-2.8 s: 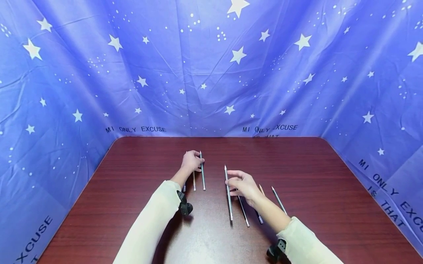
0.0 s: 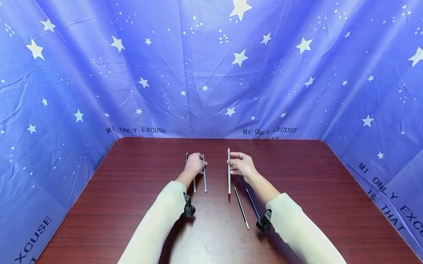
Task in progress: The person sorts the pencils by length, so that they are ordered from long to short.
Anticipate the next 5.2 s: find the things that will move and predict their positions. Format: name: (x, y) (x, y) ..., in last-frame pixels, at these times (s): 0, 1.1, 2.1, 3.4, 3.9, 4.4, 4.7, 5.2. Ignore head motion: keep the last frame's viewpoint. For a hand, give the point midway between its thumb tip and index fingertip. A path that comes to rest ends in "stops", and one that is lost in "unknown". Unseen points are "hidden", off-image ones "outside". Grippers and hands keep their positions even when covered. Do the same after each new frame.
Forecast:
teal pencil: (229, 171) (225, 170) (219, 171) (215, 171) (214, 171) stops
right hand: (232, 159) (227, 158) (221, 158) (218, 160) (215, 160) stops

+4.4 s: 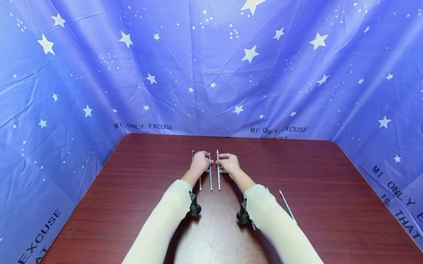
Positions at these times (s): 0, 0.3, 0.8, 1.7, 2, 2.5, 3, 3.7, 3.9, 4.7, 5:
left hand: (214, 159) (214, 159) (214, 159) (214, 159) (214, 159) (214, 158) (214, 159) (215, 158) (215, 157) (223, 159) (227, 163)
right hand: (220, 159) (219, 160) (219, 160) (218, 160) (218, 161) (218, 161) (218, 161) (219, 160) (223, 158) (233, 159) (241, 161)

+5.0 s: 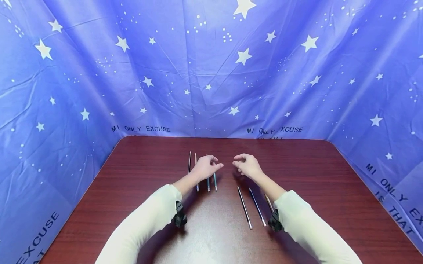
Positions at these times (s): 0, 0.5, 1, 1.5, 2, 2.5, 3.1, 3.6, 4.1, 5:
black pencil: (245, 208) (245, 208) (245, 208) (245, 208) (244, 207) (245, 207) (241, 208) (240, 207) (238, 207) (235, 197)
dark blue pencil: (257, 207) (257, 207) (257, 207) (257, 207) (257, 206) (261, 207) (260, 207) (260, 206) (258, 202) (251, 195)
left hand: (223, 164) (230, 173) (239, 189) (243, 195) (244, 196) (245, 195) (244, 194) (245, 195) (244, 195) (238, 183)
right hand: (237, 161) (246, 170) (253, 183) (254, 191) (254, 194) (253, 195) (254, 196) (255, 196) (254, 191) (251, 184)

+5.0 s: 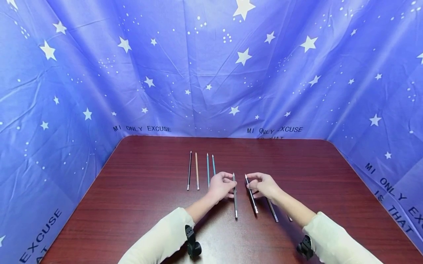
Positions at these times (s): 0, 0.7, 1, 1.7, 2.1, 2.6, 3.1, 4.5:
black pencil: (235, 196) (234, 193) (233, 192) (231, 189) (229, 184) (226, 175) (222, 171) (224, 172)
left hand: (238, 182) (236, 178) (236, 177) (234, 175) (231, 170) (228, 162) stops

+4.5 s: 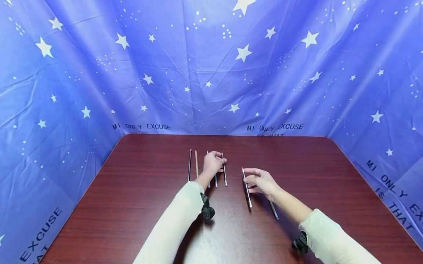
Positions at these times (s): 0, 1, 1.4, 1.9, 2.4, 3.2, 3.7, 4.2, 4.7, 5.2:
dark blue pencil: (247, 188) (248, 187) (250, 187) (250, 185) (249, 181) (244, 171) (241, 168) (239, 167) (236, 167) (234, 167)
right hand: (248, 176) (249, 176) (250, 176) (251, 175) (250, 171) (246, 161) (243, 159) (241, 159) (237, 159) (235, 160)

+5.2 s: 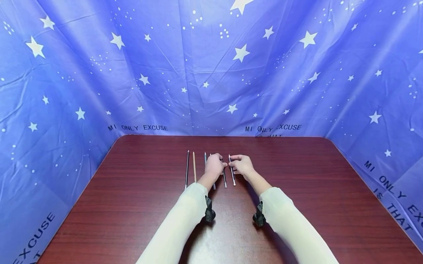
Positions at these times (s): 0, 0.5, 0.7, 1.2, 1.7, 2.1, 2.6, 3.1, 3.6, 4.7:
left hand: (228, 162) (228, 161) (228, 162) (227, 161) (227, 161) (227, 161) (228, 161) (231, 160) (243, 167) (267, 194)
right hand: (233, 162) (232, 163) (231, 163) (231, 164) (231, 164) (231, 163) (234, 161) (243, 160) (256, 164) (278, 190)

